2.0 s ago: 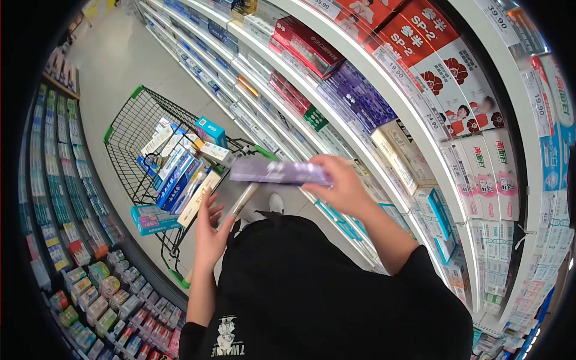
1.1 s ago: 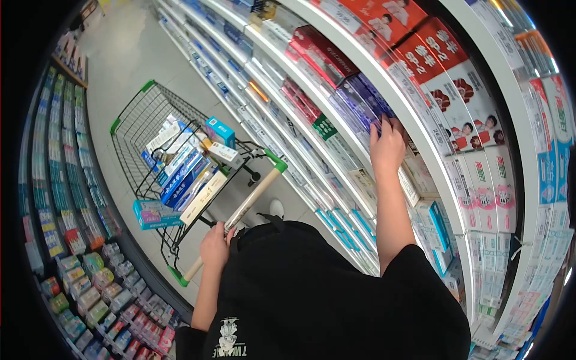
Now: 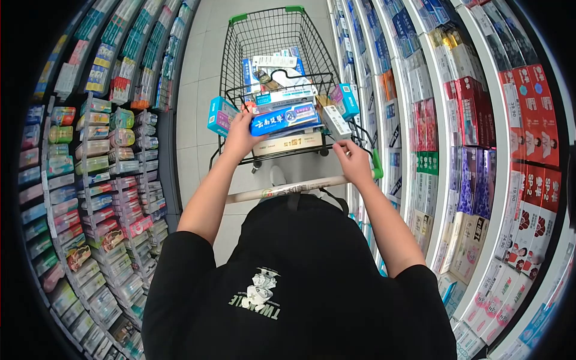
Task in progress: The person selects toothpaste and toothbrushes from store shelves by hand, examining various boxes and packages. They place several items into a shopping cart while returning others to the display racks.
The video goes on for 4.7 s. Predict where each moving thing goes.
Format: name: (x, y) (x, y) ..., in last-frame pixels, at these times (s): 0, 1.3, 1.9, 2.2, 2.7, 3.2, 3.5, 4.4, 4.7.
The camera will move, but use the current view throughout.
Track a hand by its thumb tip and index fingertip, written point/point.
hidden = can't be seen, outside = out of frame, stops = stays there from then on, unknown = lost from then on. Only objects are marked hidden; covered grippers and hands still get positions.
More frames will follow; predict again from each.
shopping cart with green corners: (279, 94) (274, 62) (280, 19) (287, 1) outside outside outside outside outside
blue toothpaste box: (284, 120) (297, 115) (303, 60) (345, 19) outside outside outside outside outside
left hand: (265, 137)/(255, 118) (251, 170)/(242, 163) (248, 108)/(245, 105) (249, 76)/(244, 76) (250, 36)/(245, 37) (251, 10)/(246, 11) (250, 1)/(247, 3) outside outside
right hand: (333, 148)/(337, 146) (312, 135)/(326, 122) (318, 74)/(327, 65) (363, 38)/(356, 38) (387, 16)/(382, 16) outside outside outside outside

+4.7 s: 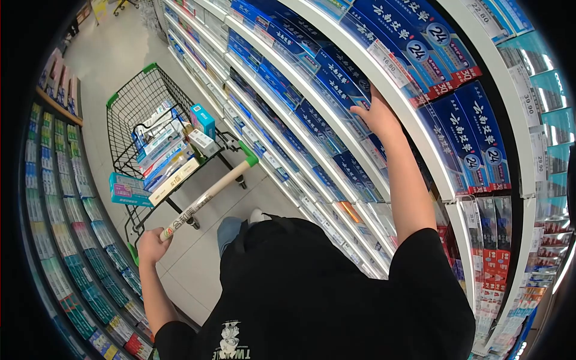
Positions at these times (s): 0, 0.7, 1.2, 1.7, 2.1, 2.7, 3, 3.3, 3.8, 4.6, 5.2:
shopping cart with green corners: (160, 142) (164, 138) (165, 138) (165, 138) (166, 141) (155, 147) (159, 153) (167, 157) (164, 160) (160, 163) (156, 166)
blue toothpaste box: (349, 72) (349, 77) (348, 78) (400, 138) (399, 149) (399, 149) (399, 149) (399, 149) (399, 149) (399, 149) hidden
twin toothbrush pack: (202, 201) (202, 201) (202, 201) (202, 201) (202, 201) (202, 201) (202, 201) (194, 179) (177, 181) (211, 173) (185, 233)
left hand: (169, 236)/(163, 238) (170, 229)/(164, 231) (171, 226)/(165, 228) (172, 224)/(165, 226) (169, 223)/(164, 224) (175, 229)/(166, 238) (174, 222)/(171, 224) (181, 200)/(171, 194) (166, 203)/(167, 204) (204, 206)/(204, 199) (191, 251)/(184, 243)
right hand: (350, 109)/(373, 81) (350, 108)/(375, 87) (347, 109)/(376, 88) (391, 155)/(416, 147) (389, 156)/(419, 147) (239, 192)/(227, 166) (242, 196)/(247, 181) (251, 209)/(261, 193) (251, 214)/(259, 197) (221, 212)/(221, 207) (221, 238)/(233, 219)

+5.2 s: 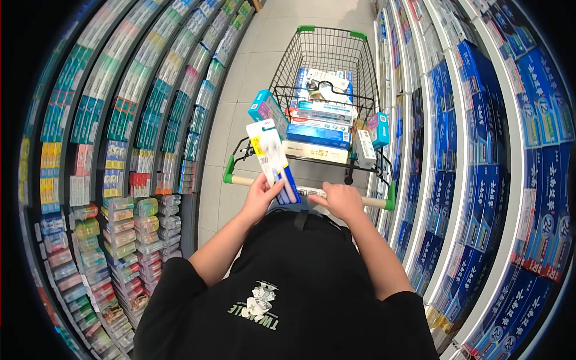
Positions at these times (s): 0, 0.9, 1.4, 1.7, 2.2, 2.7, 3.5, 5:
shopping cart with green corners: (322, 103) (297, 133) (290, 169) (290, 183) (328, 107) stops
twin toothbrush pack: (274, 162) (175, 263) (164, 299) (153, 312) (154, 352) outside outside outside
left hand: (281, 182)/(281, 171) (229, 247)/(227, 236) (217, 271)/(215, 260) (202, 283)/(200, 273) (196, 318)/(192, 314) outside outside outside
right hand: (310, 198)/(330, 196) (304, 218)/(327, 216) (313, 251)/(334, 249) (312, 257)/(332, 250) (201, 309)/(195, 303) (203, 347)/(202, 343) (191, 352)/(190, 351) outside

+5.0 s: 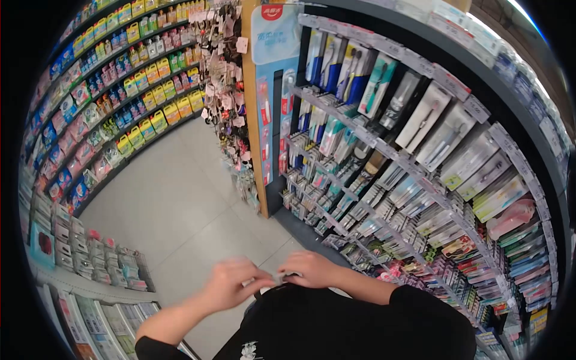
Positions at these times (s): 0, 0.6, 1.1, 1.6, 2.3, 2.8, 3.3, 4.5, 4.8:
twin toothbrush pack: (281, 278) (294, 167) (300, 139) (310, 127) (312, 124) hidden hidden hidden hidden
left hand: (269, 284)/(267, 278) (220, 271)/(217, 274) (236, 304)/(232, 310) (233, 271)/(229, 277) (235, 260)/(232, 267) (231, 282)/(231, 289) (290, 314)/(292, 316) (303, 353)/(308, 351) outside
right hand: (284, 281)/(282, 271) (295, 170)/(295, 172) (300, 141)/(300, 143) (309, 130)/(309, 132) (311, 130)/(318, 126) (285, 194)/(287, 189) (263, 205)/(265, 201) (196, 310)/(193, 303) (179, 335)/(176, 328)

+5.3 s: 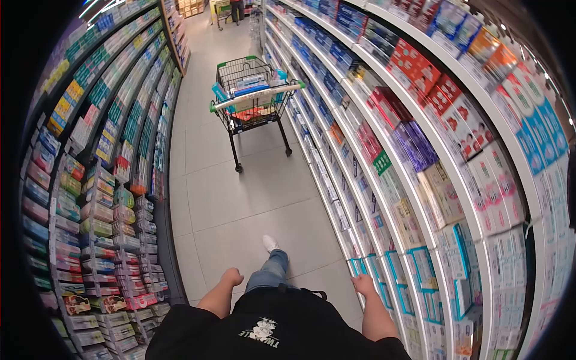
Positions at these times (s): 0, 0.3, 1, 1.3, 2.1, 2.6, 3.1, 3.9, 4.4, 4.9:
shopping cart with green corners: (250, 88) (250, 88) (250, 88) (247, 92) (245, 95) (244, 93) (243, 84) (246, 78) (246, 73) (244, 70)
gold and white toothpaste box: hidden hidden (276, 86) (276, 86) (276, 86) (276, 86) (276, 86) (276, 86) (276, 86) (266, 52)
left hand: (242, 278)/(237, 277) (232, 269)/(228, 271) (232, 135)/(229, 127) (233, 101)/(228, 106) (228, 94)/(224, 104) (226, 87)/(222, 96) (227, 76)/(223, 84) (231, 70)/(228, 77) (234, 63)/(231, 69) (235, 58)/(232, 63)
right hand: (350, 278)/(356, 284) (344, 249)/(352, 253) (327, 202)/(335, 206) (309, 131)/(314, 127) (277, 87)/(281, 93) (272, 81)/(276, 85) (269, 70)/(274, 75) (266, 62)/(270, 66) (265, 56)/(270, 60) (264, 44)/(270, 43)

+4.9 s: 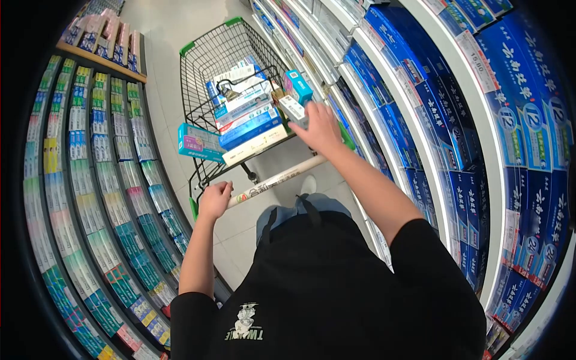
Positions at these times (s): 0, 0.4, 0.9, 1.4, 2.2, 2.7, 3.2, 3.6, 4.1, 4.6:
shopping cart with green corners: (239, 101) (237, 98) (243, 114) (254, 135) (286, 160) (290, 178) (291, 191) (292, 191) stops
gold and white toothpaste box: (292, 108) (293, 103) (376, 222) (403, 262) (462, 288) (460, 278) stops
left hand: (231, 184)/(230, 191) (230, 181)/(229, 189) (232, 182)/(232, 185) (255, 197)/(243, 194) (269, 213)/(255, 209) (272, 230)/(258, 225) (269, 243)/(256, 239) (270, 242)/(257, 236) (274, 242)/(262, 234) (274, 242)/(262, 232)
right hand: (291, 122)/(309, 114) (299, 104)/(316, 94) (349, 262)/(368, 227) (388, 291)/(405, 278) (459, 315)/(469, 313) (463, 306)/(469, 301) (459, 310)/(464, 305) (460, 305)/(463, 298) (461, 304)/(469, 294) (465, 305)/(469, 298)

